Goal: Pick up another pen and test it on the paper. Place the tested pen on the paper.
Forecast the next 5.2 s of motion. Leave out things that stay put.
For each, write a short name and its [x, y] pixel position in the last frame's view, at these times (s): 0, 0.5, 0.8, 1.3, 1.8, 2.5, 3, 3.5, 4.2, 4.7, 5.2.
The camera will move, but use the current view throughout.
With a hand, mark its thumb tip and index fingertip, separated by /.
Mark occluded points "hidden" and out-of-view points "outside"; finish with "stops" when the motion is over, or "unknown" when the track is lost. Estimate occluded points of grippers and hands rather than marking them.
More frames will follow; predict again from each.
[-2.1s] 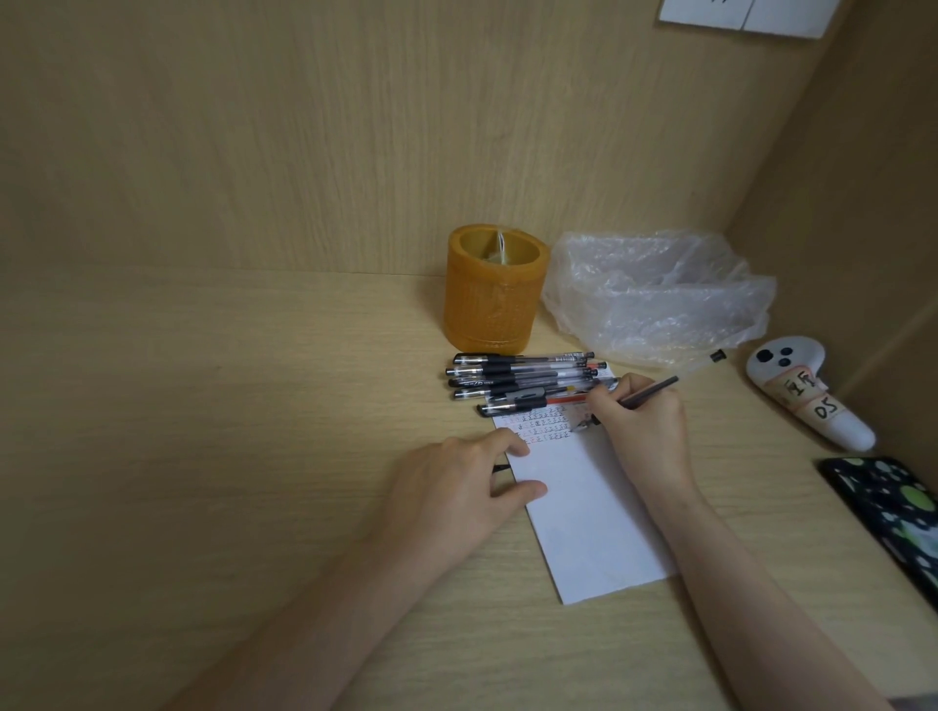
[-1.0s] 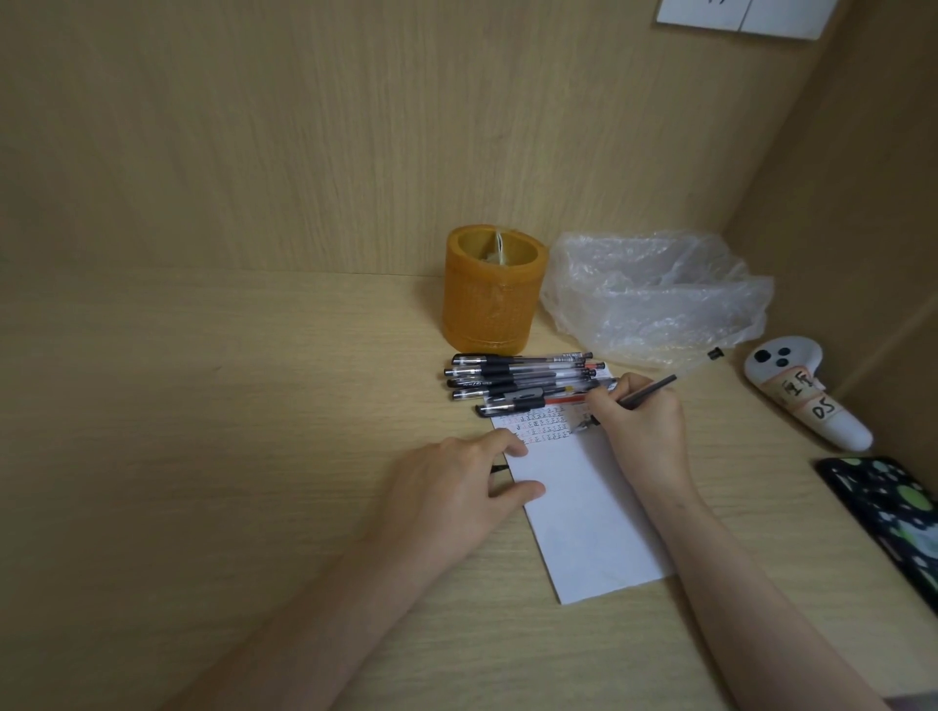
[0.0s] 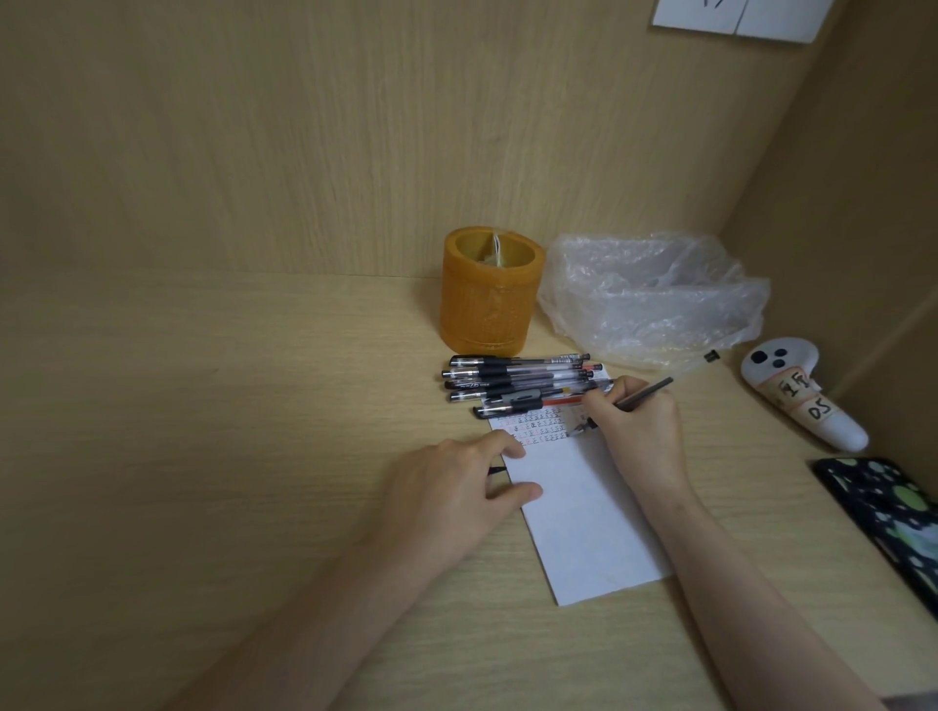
black gel pen: [642, 394] [643, 393] [647, 390] [649, 390] [652, 385] [572, 410] [568, 397] [564, 399] [564, 376] hidden hidden
left hand: [549, 474]/[530, 437] [549, 477]/[530, 438] [548, 477]/[528, 439] [550, 476]/[528, 438] [515, 428]/[520, 388] [535, 447]/[523, 360] [505, 420]/[511, 454] [498, 417]/[498, 449] [521, 428]/[515, 416] [553, 492]/[553, 467] [548, 491]/[551, 468]
right hand: [590, 394]/[605, 417] [589, 394]/[606, 420] [591, 396]/[612, 418] [595, 396]/[618, 417] [605, 354]/[584, 376] [532, 403]/[549, 417] [566, 384]/[534, 397] [554, 389]/[525, 400] [597, 358]/[594, 359] [539, 386]/[558, 321] [532, 419]/[504, 358]

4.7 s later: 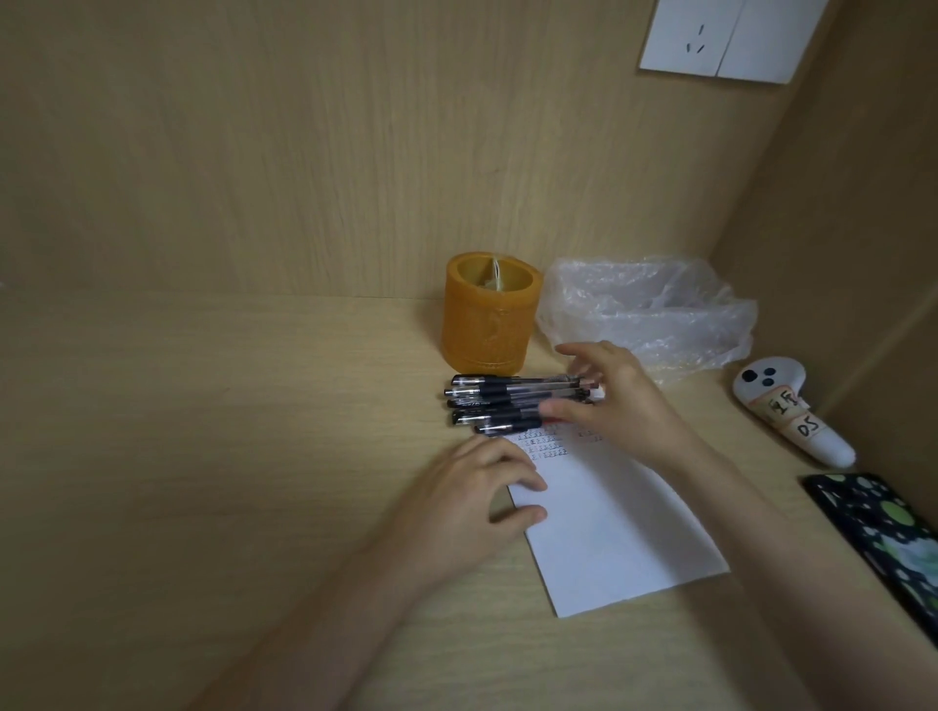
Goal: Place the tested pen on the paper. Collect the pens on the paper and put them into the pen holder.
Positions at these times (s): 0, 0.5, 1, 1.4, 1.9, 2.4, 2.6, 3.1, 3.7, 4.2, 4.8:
bunch of gel pens: [525, 402] [520, 403] [534, 403] [579, 318] [594, 368] [600, 371] [631, 372] [641, 360] [685, 329] [608, 239] [534, 198]
orange pen holder: [490, 315] [490, 315] [490, 315] [490, 315] [490, 315] [490, 315] [490, 315] [493, 317] [497, 387] [498, 397] [498, 397]
gray pen: hidden hidden hidden [596, 360] [603, 403] [609, 407] [634, 402] [646, 392] [689, 368] [632, 273] [564, 214]
left hand: [551, 506]/[551, 483] [547, 506]/[549, 484] [548, 509]/[548, 484] [549, 508]/[550, 486] [547, 506]/[549, 482] [542, 503]/[548, 477] [496, 401]/[484, 349] [513, 342]/[466, 274] [534, 420]/[448, 321] [550, 273]/[504, 235] [539, 253]/[550, 252]
right hand: [537, 404]/[555, 342] [531, 436]/[504, 377] [529, 407]/[515, 375] [549, 340]/[552, 326] [551, 382]/[567, 366] [560, 379]/[578, 369] [590, 366]/[590, 366] [586, 360]/[589, 367] [624, 324]/[613, 330] [543, 249]/[525, 251] [488, 199]/[470, 205]

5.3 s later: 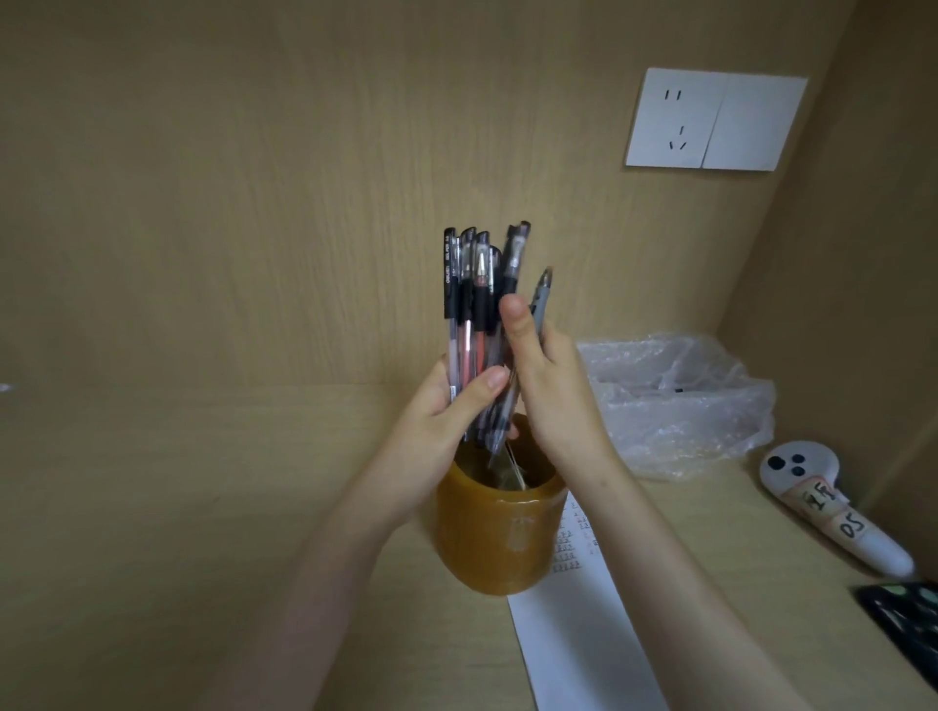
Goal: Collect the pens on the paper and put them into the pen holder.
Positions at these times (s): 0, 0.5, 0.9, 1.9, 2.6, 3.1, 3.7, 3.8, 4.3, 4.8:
bunch of gel pens: [485, 334] [431, 333] [437, 339] [431, 339] [429, 342] [421, 332] [426, 329] [415, 328] [417, 333] [406, 331]
gray pen: [522, 364] [515, 391] [478, 457] [478, 457] hidden hidden hidden hidden hidden hidden
pair of black gel pens: hidden hidden hidden [455, 332] [491, 341] [493, 409] [482, 438] [482, 438] [482, 438] hidden
red-ink gel pen: hidden hidden hidden hidden hidden [441, 346] [498, 337] [558, 315] [510, 427] [510, 427]
black gel pen: hidden hidden hidden hidden hidden hidden [447, 321] [436, 316] [437, 325] [491, 312]
left hand: [507, 371]/[516, 362] [472, 371]/[468, 356] [472, 376]/[476, 367] [464, 374]/[470, 359] [465, 376]/[477, 367] [449, 370]/[458, 358] [461, 375]/[471, 365] [450, 373]/[461, 368] [455, 373]/[470, 367] [448, 364]/[459, 347]
right hand: [499, 297]/[480, 351] [466, 355]/[501, 396] [498, 323]/[495, 323] [484, 326]/[478, 330] [491, 300]/[479, 327] [472, 368]/[487, 416] [525, 283]/[517, 291] [584, 270]/[577, 276] [541, 335]/[550, 334] [504, 273]/[514, 241]

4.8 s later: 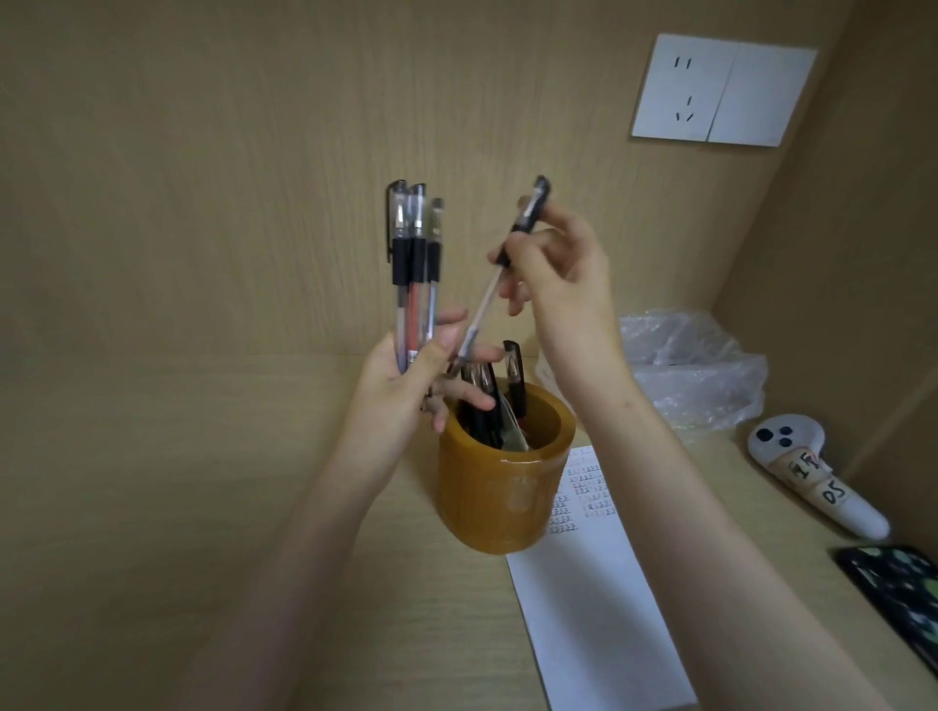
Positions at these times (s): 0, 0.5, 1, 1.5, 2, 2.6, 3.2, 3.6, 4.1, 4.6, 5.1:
bunch of gel pens: [413, 293] [404, 296] [424, 292] [409, 292] [419, 292] [449, 303] hidden hidden hidden hidden hidden
black gel pen: [498, 276] [488, 389] hidden hidden hidden hidden hidden hidden hidden hidden hidden
black gel pen: hidden [428, 293] [480, 299] [487, 358] [495, 382] hidden hidden hidden hidden hidden hidden
pair of red-ink gel pens: hidden hidden hidden hidden [435, 295] [467, 312] [562, 275] [565, 357] [527, 394] stops
black gel pen: hidden hidden hidden [391, 286] [394, 286] [421, 296] [388, 278] [423, 287] [471, 287] [502, 350] [490, 390]
left hand: [455, 326]/[465, 311] [437, 318]/[446, 307] [454, 325]/[484, 321] [433, 312]/[445, 298] [437, 313]/[461, 302] [466, 333]/[496, 329] [434, 312]/[465, 319] [422, 299]/[448, 345] [474, 330]/[497, 326] [448, 332]/[467, 307] [463, 346]/[497, 351]
right hand: [512, 236]/[522, 205] [485, 303]/[479, 278] [489, 247]/[475, 250] [481, 303]/[495, 244] [491, 294]/[477, 289] [506, 272]/[495, 259] [596, 222]/[589, 245] [565, 302]/[558, 288] [523, 261]/[523, 236] [475, 309]/[485, 246] [507, 483]/[521, 360]

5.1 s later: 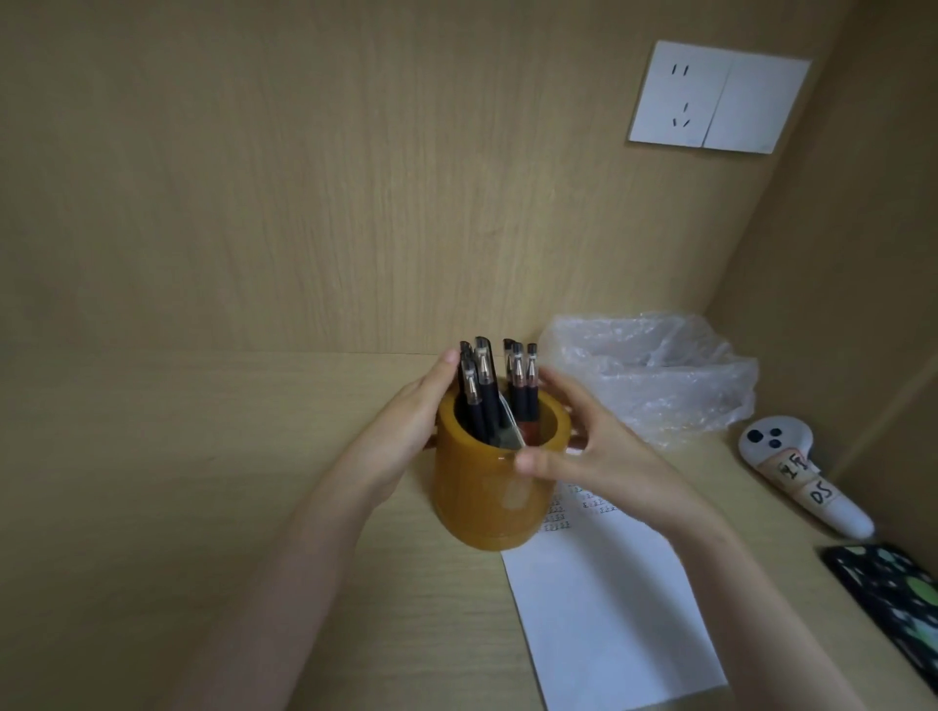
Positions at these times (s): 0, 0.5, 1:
orange pen holder: [500, 466] [511, 417] [492, 387]
left hand: [462, 345]/[495, 350] [430, 347]/[447, 351] [434, 356]/[446, 359]
right hand: [505, 480]/[518, 360] [495, 438]/[528, 346] [473, 394]/[509, 327]

